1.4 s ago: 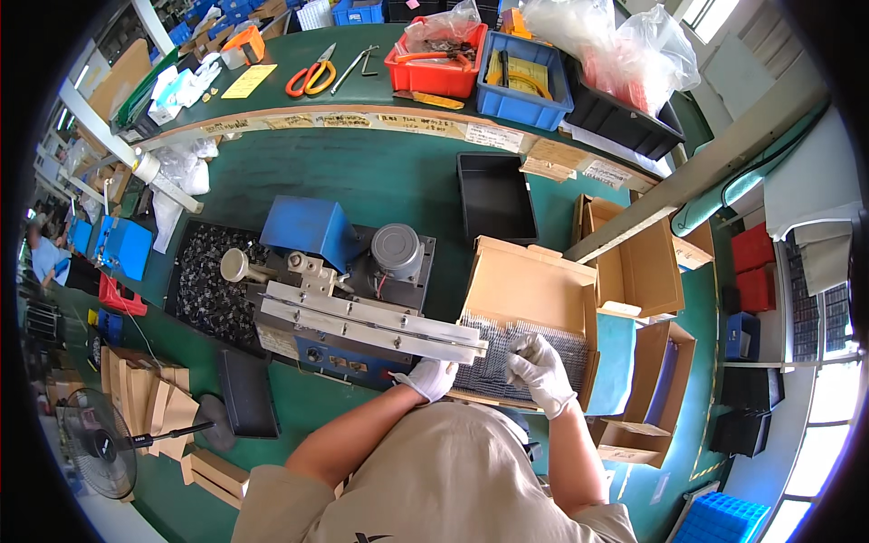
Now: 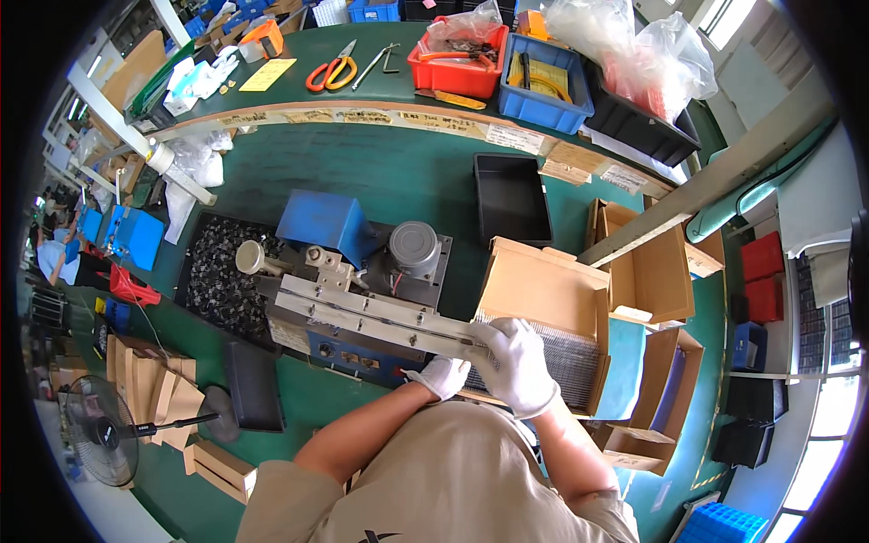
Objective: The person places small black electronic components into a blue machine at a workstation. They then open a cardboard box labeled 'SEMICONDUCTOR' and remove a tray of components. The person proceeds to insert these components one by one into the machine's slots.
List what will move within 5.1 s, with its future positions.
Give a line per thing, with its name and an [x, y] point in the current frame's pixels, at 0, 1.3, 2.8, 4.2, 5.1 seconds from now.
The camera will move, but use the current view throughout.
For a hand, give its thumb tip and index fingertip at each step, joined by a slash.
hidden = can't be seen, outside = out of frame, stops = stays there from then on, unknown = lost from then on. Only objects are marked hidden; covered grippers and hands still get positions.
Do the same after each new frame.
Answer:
small bunch of black electronic components: hidden hidden [512, 320] [529, 370] [524, 381]
left hand: [466, 368]/[468, 357] [467, 360]/[473, 347] stops
right hand: [477, 349]/[478, 333] [521, 358]/[506, 344] [511, 322]/[512, 322] [531, 388]/[532, 344] [528, 387]/[527, 389]

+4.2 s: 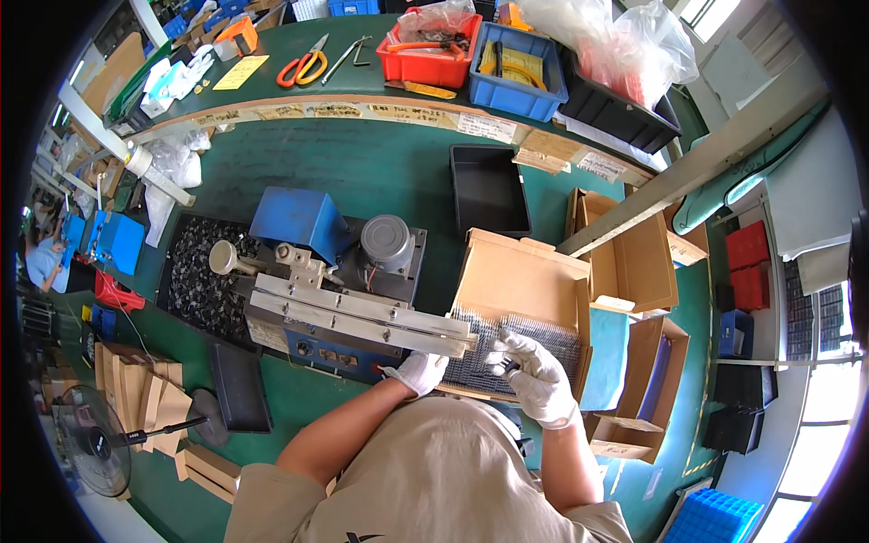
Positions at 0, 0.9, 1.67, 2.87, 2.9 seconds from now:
small bunch of black electronic components: [506, 364] [501, 375] [497, 375] [477, 344] [475, 344]
right hand: [509, 382]/[508, 337] [505, 381]/[504, 383] [498, 388]/[509, 342] [488, 351]/[479, 313] [486, 351]/[477, 313]

